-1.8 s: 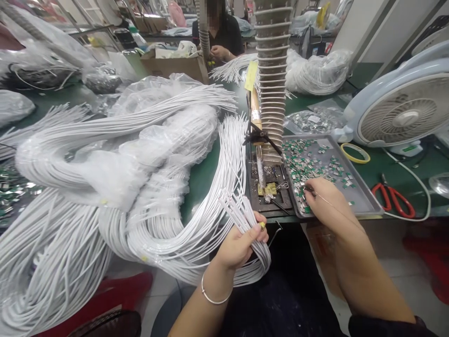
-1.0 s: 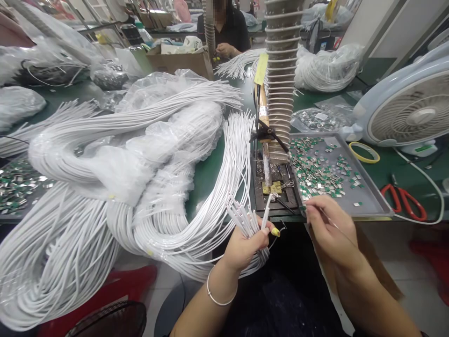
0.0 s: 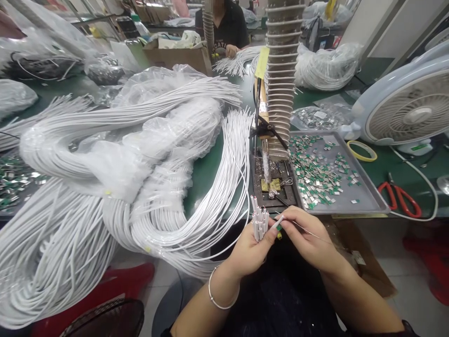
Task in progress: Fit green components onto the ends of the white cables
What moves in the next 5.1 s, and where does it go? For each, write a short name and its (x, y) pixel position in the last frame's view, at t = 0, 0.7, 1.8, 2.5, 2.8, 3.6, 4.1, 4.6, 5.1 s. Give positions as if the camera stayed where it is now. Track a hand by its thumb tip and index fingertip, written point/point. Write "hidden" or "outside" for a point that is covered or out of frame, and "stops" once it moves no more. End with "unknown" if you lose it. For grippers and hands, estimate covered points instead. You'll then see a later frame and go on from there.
bundle of white cables: (260, 225) (256, 218) (248, 211) (250, 209) (249, 209) (249, 200) (249, 198) (247, 193) (247, 193)
green circuit board connector: (279, 227) (276, 226) (274, 210) (275, 206) (274, 206) (271, 200) (273, 196) (271, 193) (272, 192)
thin solder wire: (307, 231) (303, 229) (300, 219) (301, 218) (300, 218) (300, 213) (297, 220) (295, 216) (295, 216)
left hand: (278, 229)/(277, 235) (273, 218)/(273, 235) (264, 207)/(266, 214) (272, 210)/(273, 219) (274, 212)/(273, 217) (269, 204)/(270, 204) (268, 202)/(270, 200) (267, 199)/(268, 201) (266, 198)/(267, 200)
right hand: (284, 223)/(277, 224) (278, 220)/(274, 226) (280, 210)/(278, 208) (280, 207)/(278, 207) (279, 208)/(277, 209) (291, 214)/(288, 206) (283, 208)/(276, 205) (281, 205)/(273, 201) (280, 204)/(273, 200)

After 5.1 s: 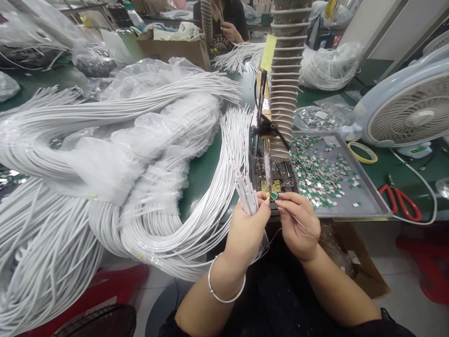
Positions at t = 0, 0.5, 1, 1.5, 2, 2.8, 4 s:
bundle of white cables: (247, 197) (248, 199) (250, 206) (253, 204) (252, 199) (250, 195) (249, 203)
green circuit board connector: (274, 196) (273, 198) (276, 208) (274, 204) (271, 199) (270, 196) (273, 201)
left hand: (268, 202)/(269, 204) (268, 205)/(270, 205) (271, 210)/(272, 217) (272, 211)/(271, 218) (267, 207)/(269, 210) (267, 202)/(267, 206) (268, 206)/(268, 220)

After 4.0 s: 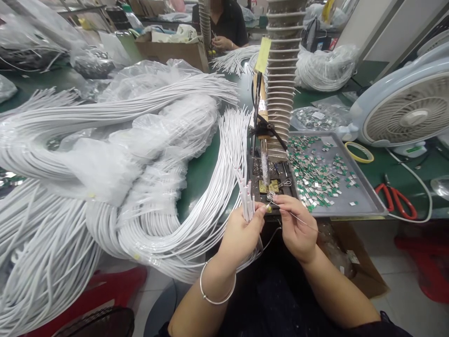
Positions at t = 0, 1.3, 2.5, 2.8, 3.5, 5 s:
bundle of white cables: (247, 202) (243, 196) (242, 210) (247, 213) (243, 215) (250, 209)
green circuit board connector: hidden hidden hidden hidden (318, 188) (282, 206)
thin solder wire: (296, 217) (295, 213) (308, 235) (309, 237) (342, 197) (311, 222)
left hand: (265, 206)/(266, 219) (262, 198)/(265, 206) (260, 209)/(264, 217) (267, 217)/(264, 224) (266, 216)/(261, 219) (271, 210)/(271, 214)
right hand: (282, 211)/(278, 210) (280, 205)/(273, 204) (290, 225)/(281, 222) (292, 227)/(282, 222) (322, 188)/(315, 185) (291, 210)/(287, 211)

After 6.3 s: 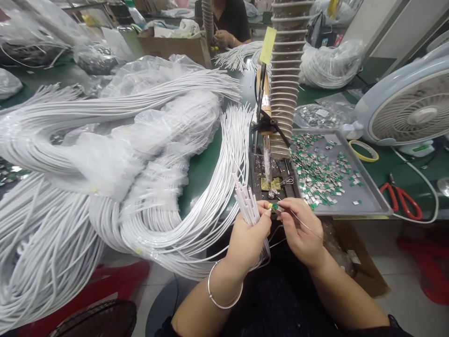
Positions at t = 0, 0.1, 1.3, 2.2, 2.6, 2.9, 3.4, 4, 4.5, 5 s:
bundle of white cables: (248, 206) (248, 205) (245, 194) (245, 191) (246, 194) (246, 193) (245, 192) (246, 196) (248, 203) (250, 203)
green circuit board connector: (274, 207) (274, 206) (272, 194) (273, 192) (271, 195) (273, 193) (273, 192) (271, 196) (274, 207) (272, 205)
left hand: (271, 212)/(268, 221) (271, 211)/(268, 220) (271, 200)/(268, 200) (270, 199)/(267, 201) (269, 201)/(267, 203) (269, 199)/(267, 199) (269, 199)/(267, 200) (270, 202)/(268, 203) (270, 208)/(268, 211) (272, 212)/(273, 218)
right hand: (287, 214)/(279, 206) (292, 216)/(282, 202) (283, 210)/(274, 203) (282, 206)/(273, 199) (282, 209)/(274, 202) (281, 207)/(273, 199) (281, 207)/(273, 199) (285, 209)/(275, 202) (281, 209)/(276, 209) (286, 214)/(275, 206)

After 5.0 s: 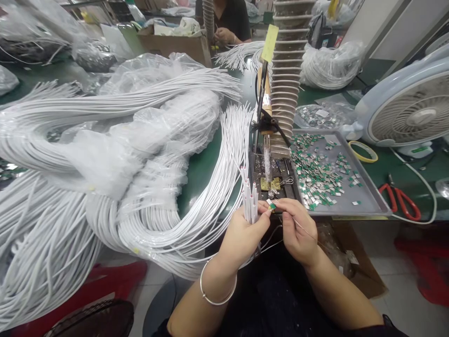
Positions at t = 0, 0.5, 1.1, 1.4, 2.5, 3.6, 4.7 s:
bundle of white cables: (250, 203) (249, 199) (249, 191) (248, 190) (250, 198) (242, 214) (250, 220)
green circuit board connector: (272, 205) (270, 200) (272, 192) (271, 192) (269, 197) hidden hidden
thin solder wire: (300, 225) (300, 215) (298, 209) (298, 208) (297, 214) (281, 249) (289, 248)
left hand: (271, 212)/(273, 218) (269, 206)/(269, 212) (268, 198)/(269, 204) (268, 197)/(268, 203) (269, 204)/(269, 210) (259, 205)/(257, 215) (275, 226)/(272, 226)
right hand: (286, 214)/(275, 206) (288, 211)/(280, 208) (284, 204)/(276, 201) (283, 203)/(276, 199) (283, 207)/(273, 204) (260, 242)/(260, 237) (275, 237)/(267, 235)

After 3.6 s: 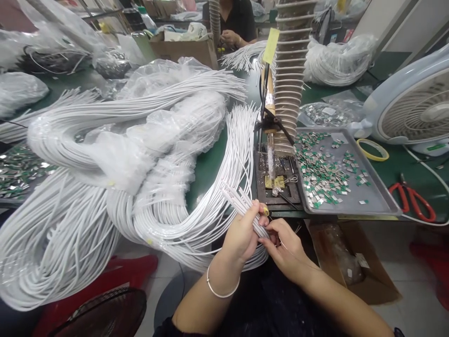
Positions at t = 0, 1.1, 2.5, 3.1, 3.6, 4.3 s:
bundle of white cables: (246, 210) (254, 216) (251, 205) (249, 202) (250, 203) (250, 197)
green circuit board connector: hidden hidden (295, 200) (277, 204) (278, 206) (276, 200)
thin solder wire: (284, 245) (292, 243) (324, 212) (305, 214) (305, 215) (311, 228)
left hand: (262, 201)/(261, 212) (277, 222)/(275, 222) (273, 206)/(274, 214) (274, 207)/(270, 216) (274, 209)/(271, 218) (273, 205)/(271, 211)
right hand: (264, 237)/(264, 233) (278, 233)/(271, 231) (302, 203)/(298, 201) (283, 207)/(281, 207) (284, 208)/(282, 210) (299, 217)/(296, 201)

